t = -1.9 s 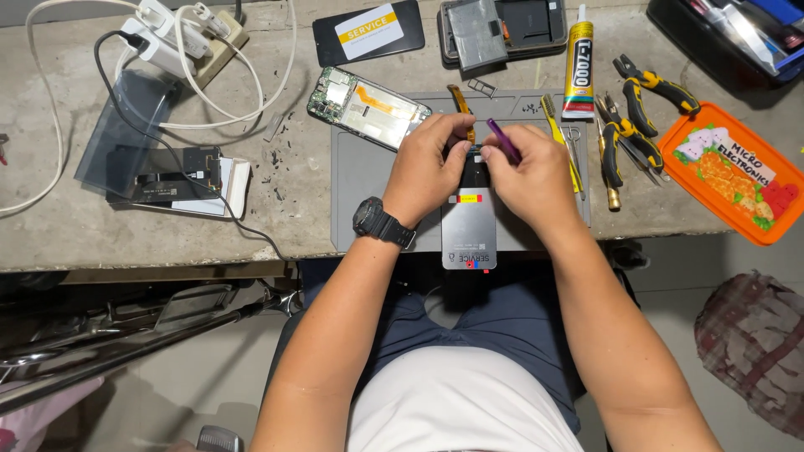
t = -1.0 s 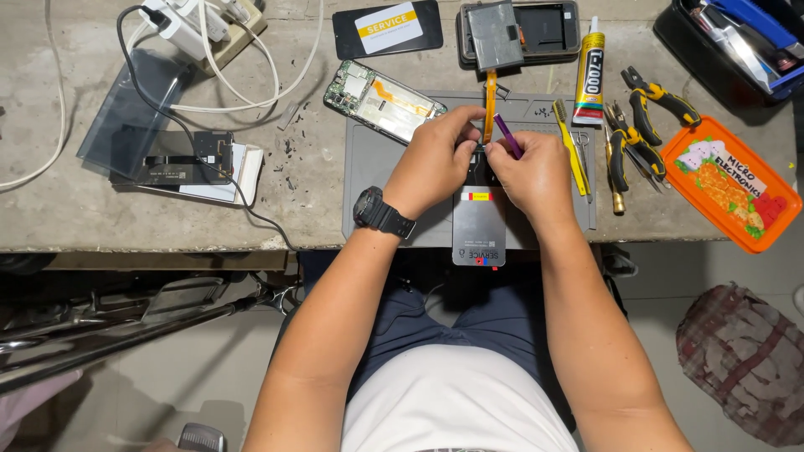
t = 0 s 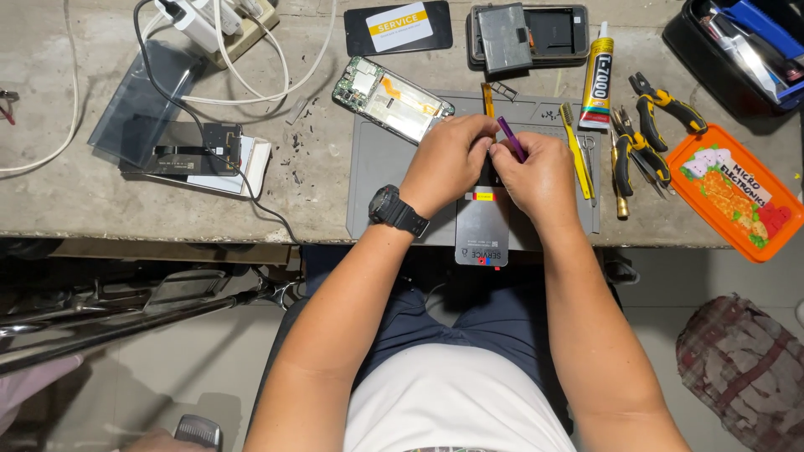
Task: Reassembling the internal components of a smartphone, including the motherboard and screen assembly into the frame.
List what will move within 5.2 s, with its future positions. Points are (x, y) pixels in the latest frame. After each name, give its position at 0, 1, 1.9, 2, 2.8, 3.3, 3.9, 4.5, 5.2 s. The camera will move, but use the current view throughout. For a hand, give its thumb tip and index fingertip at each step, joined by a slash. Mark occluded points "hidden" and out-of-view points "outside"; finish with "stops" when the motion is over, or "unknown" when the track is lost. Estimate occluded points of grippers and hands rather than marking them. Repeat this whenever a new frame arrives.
purple craft knife: (511, 139) (554, 121) (539, 125) (538, 125) (541, 127) (539, 128) (540, 128) (536, 133) (534, 136)
left hand: (484, 138)/(498, 129) (486, 139)/(497, 127) (471, 144)/(483, 117) stops
right hand: (500, 150)/(500, 155) (523, 131)/(534, 118) (508, 138)/(513, 123) (506, 139)/(513, 124) (506, 139)/(513, 126) (507, 139)/(512, 126) (507, 137)/(514, 126) (504, 140)/(509, 130) (504, 142)/(509, 134)

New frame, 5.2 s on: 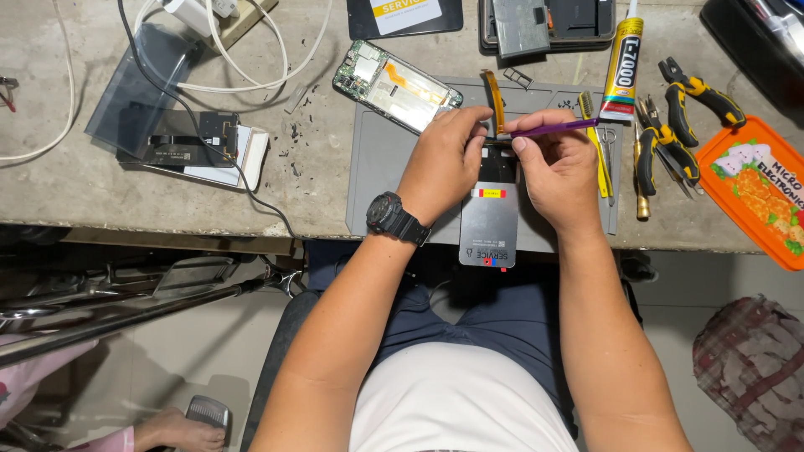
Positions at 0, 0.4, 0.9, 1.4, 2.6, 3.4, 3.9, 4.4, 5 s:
purple craft knife: (548, 129) (547, 129) (547, 128) (551, 122) (577, 114) (583, 134) (588, 197) (551, 181) (545, 164)
left hand: (478, 135)/(490, 112) (477, 135)/(489, 112) (478, 135)/(490, 112) (473, 135)/(486, 105) (482, 136)/(489, 130) (474, 130)/(481, 113) (470, 182)/(471, 163) (472, 140)/(471, 119) (507, 132)/(523, 124)
right hand: (515, 135)/(520, 127) (516, 134)/(521, 129) (515, 133)/(520, 126) (515, 131)/(521, 120) (545, 115)/(550, 108) (560, 131)/(560, 122) (573, 183)/(557, 175) (514, 220)/(528, 163) (547, 167)/(542, 152)

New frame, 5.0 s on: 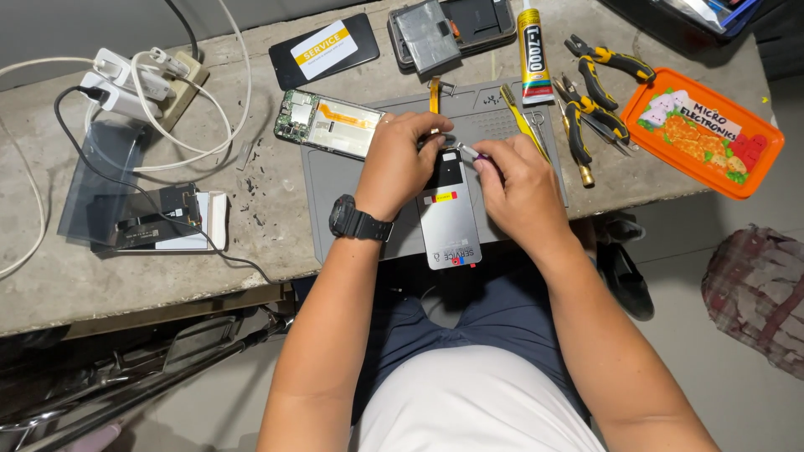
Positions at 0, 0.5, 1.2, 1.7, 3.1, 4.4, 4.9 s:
silver-backed phone screen with orange flex cable: (446, 207) (446, 207) (442, 208) (444, 208) (445, 208) (448, 207) (428, 197)
purple craft knife: (480, 158) (473, 157) (455, 154) (458, 154) (465, 152) (526, 248) (504, 154)
small blue protective film strip: (437, 139) (440, 135) hidden hidden hidden (428, 144) (399, 178)
left hand: (440, 137)/(452, 126) (422, 132)/(444, 125) (421, 123)/(437, 117) (422, 126)/(435, 124) (423, 154)/(413, 150) (397, 192)/(383, 168) (297, 222)/(340, 202)
right hand: (483, 160)/(474, 148) (472, 158)/(462, 148) (442, 147)/(431, 133) (442, 149)/(436, 145) (444, 146)/(445, 132) (478, 253)/(492, 222) (474, 183)/(461, 170)

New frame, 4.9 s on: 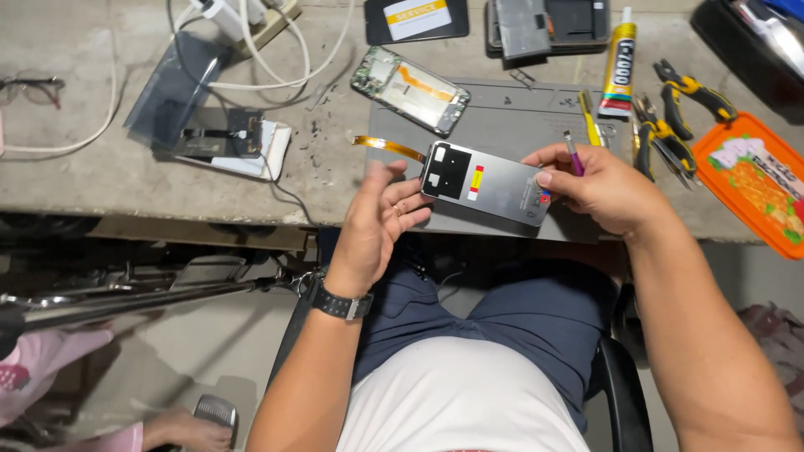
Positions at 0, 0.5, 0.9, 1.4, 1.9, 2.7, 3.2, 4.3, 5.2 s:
silver-backed phone screen with orange flex cable: (486, 183) (489, 177) (485, 173) (487, 172) stops
purple craft knife: (575, 158) (557, 135) (534, 147) (534, 148) (488, 196) (449, 196) stops
small blue protective film strip: (463, 158) (424, 185) stops
left hand: (371, 168)/(403, 165) (407, 198)/(409, 206) (361, 164)/(326, 165) (427, 183)/(413, 167) (416, 188)/(415, 170) (423, 193)/(416, 166) stops
right hand: (538, 180)/(527, 164) (536, 150)/(516, 155) (507, 191)/(515, 133) (508, 192)/(515, 135) (490, 199)/(471, 183) (465, 195)/(456, 197) (464, 195)/(453, 199) (459, 191)/(454, 197) (457, 191)/(452, 197)

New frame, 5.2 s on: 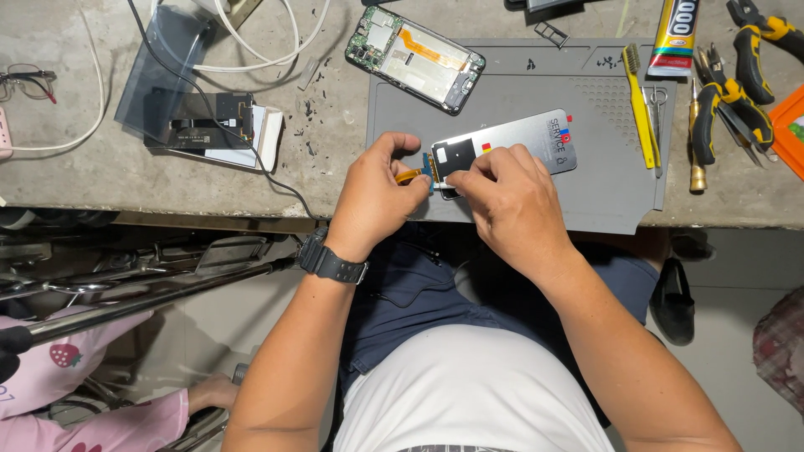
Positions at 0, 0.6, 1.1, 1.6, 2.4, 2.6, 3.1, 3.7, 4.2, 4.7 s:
silver-backed phone screen with orange flex cable: (504, 151) (503, 150) (503, 152) (503, 152) (503, 153) (504, 153) (497, 153) (494, 158) (483, 163) (480, 164)
purple craft knife: (450, 186) (449, 185) (449, 183) hidden hidden hidden hidden hidden (344, 92) (334, 102)
small blue protective film strip: (427, 169) (426, 169) (427, 168) (426, 165) (429, 156) (431, 149) (427, 101) (312, 86) hidden hidden
left hand: (421, 181)/(415, 148) (421, 181)/(418, 151) (420, 182)/(419, 154) (418, 181)/(421, 152) (412, 168)/(422, 152) (412, 169)/(422, 152) (414, 169)/(422, 152) (385, 174)/(393, 165) (370, 175)/(382, 179) (367, 180)/(381, 173)
right hand: (464, 181)/(458, 188) (463, 178)/(456, 185) (463, 177)/(454, 183) (474, 180)/(441, 181) (478, 158)/(445, 153) (477, 148)/(441, 141) (476, 112)/(438, 106) (372, 96)/(335, 94) (349, 106)/(341, 93) (344, 110)/(333, 98)

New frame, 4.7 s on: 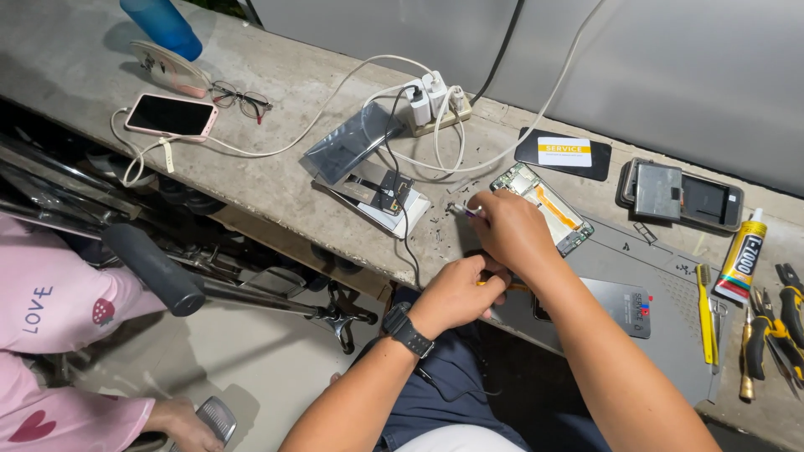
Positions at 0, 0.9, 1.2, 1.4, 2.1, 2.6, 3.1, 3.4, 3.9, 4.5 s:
silver-backed phone screen with orange flex cable: (597, 306) (597, 304) (599, 307) (597, 307) (605, 310) (600, 284) (573, 320) (588, 330) (614, 350) (601, 358)
left hand: (500, 282)/(501, 280) (491, 257)/(489, 265) (487, 260)/(486, 268) (490, 263)/(488, 269) (497, 266)/(493, 268) (508, 254)/(498, 239) (596, 313)/(597, 304) (600, 335)/(603, 325) (616, 359)/(626, 359) (601, 353)/(625, 349)
right hand: (481, 222)/(476, 211) (602, 337)/(596, 290) (602, 339)/(594, 284) (600, 339)/(595, 280) (606, 336)/(604, 287) (627, 291)/(629, 271) (586, 335)/(593, 318) (695, 318)/(662, 307) (658, 342)/(641, 343) (644, 335)/(635, 335)

